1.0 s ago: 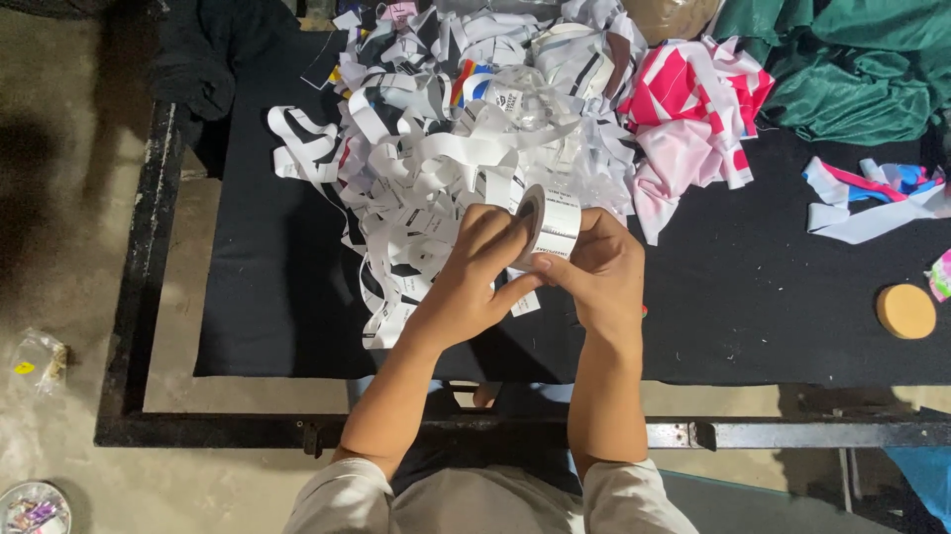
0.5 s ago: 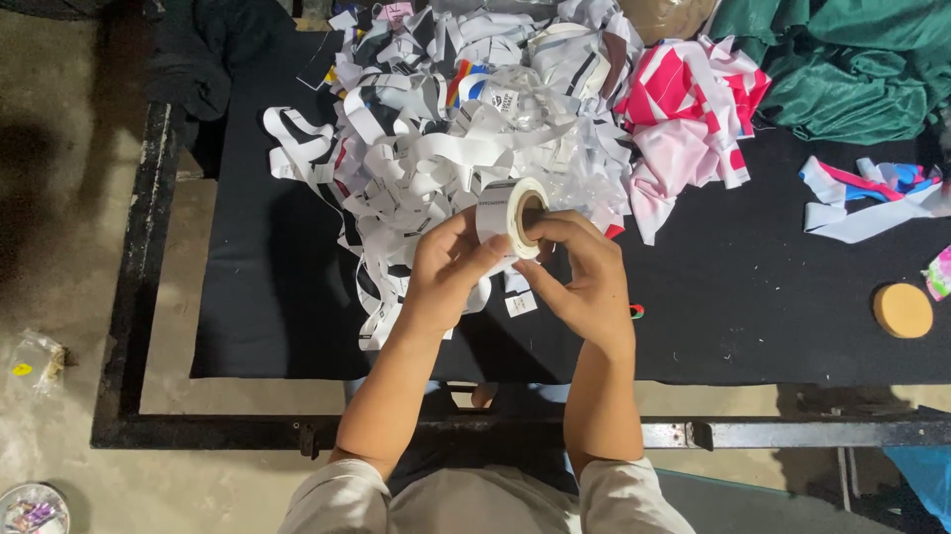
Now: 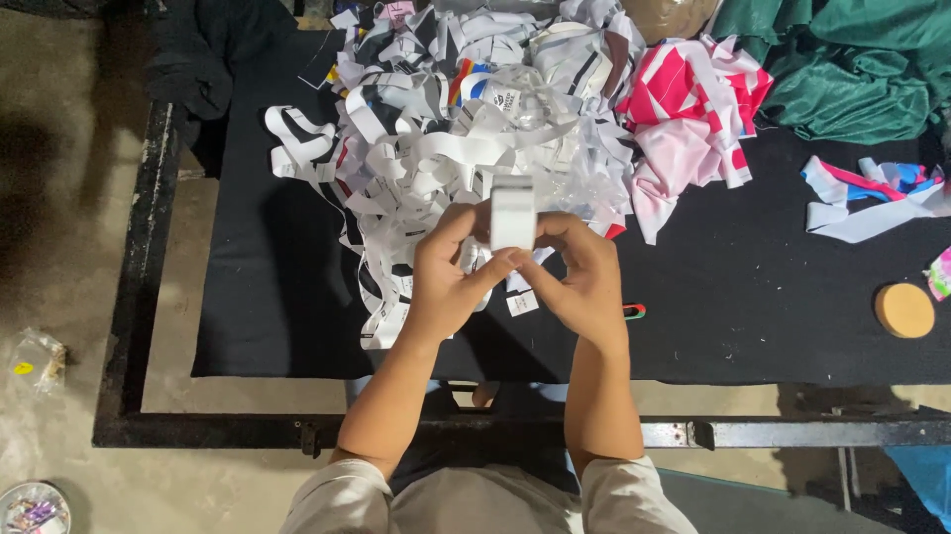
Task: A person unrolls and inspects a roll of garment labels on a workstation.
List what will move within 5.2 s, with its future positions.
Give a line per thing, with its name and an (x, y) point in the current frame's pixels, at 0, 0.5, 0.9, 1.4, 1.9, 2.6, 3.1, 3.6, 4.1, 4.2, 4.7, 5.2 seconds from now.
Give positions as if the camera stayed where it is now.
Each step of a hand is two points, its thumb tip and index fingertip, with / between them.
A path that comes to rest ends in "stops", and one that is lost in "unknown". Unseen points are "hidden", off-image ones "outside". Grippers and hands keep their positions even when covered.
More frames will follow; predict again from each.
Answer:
roll of white garment labels: (513, 217) (528, 213) (549, 221) (543, 219) (538, 218) (536, 201) (528, 210) (528, 212) (534, 215) (529, 214) (528, 216) (533, 209)
left hand: (528, 249)/(511, 229) (518, 243)/(517, 229) (537, 253)/(543, 243) (541, 254)/(539, 227) (541, 250)/(529, 230) (527, 236)/(523, 211) (527, 243)/(519, 229) (532, 252)/(515, 232) (526, 254)/(516, 233) (526, 253)/(514, 233) (522, 255)/(512, 235) (520, 248)/(521, 228)
right hand: (509, 259)/(527, 238) (519, 253)/(534, 235) (552, 243)/(560, 238) (553, 239)/(552, 231) (557, 231)/(549, 233) (547, 227)/(546, 220) (537, 227)/(533, 228) (525, 237)/(533, 222) (548, 227)/(544, 230) (541, 222)/(538, 227) (528, 229)/(533, 230) (524, 239)/(541, 226)

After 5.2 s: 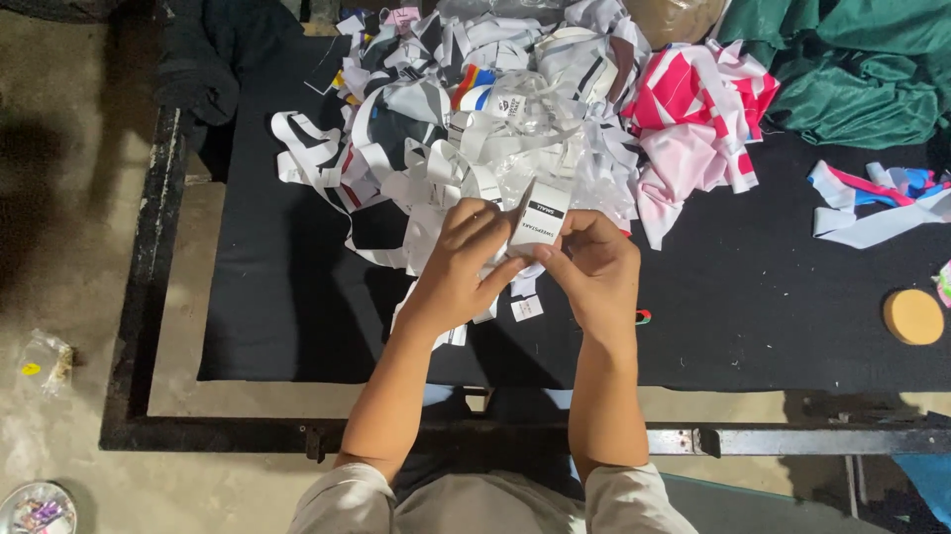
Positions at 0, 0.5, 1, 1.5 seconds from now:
roll of white garment labels: (539, 218) (547, 207) (555, 208) (577, 207)
left hand: (526, 257)/(527, 237) (542, 248)/(529, 194) (546, 257)/(535, 192) (522, 264)/(544, 199)
right hand: (530, 248)/(547, 235) (529, 241)/(552, 231) (533, 242)/(558, 233) (544, 233)/(579, 235)

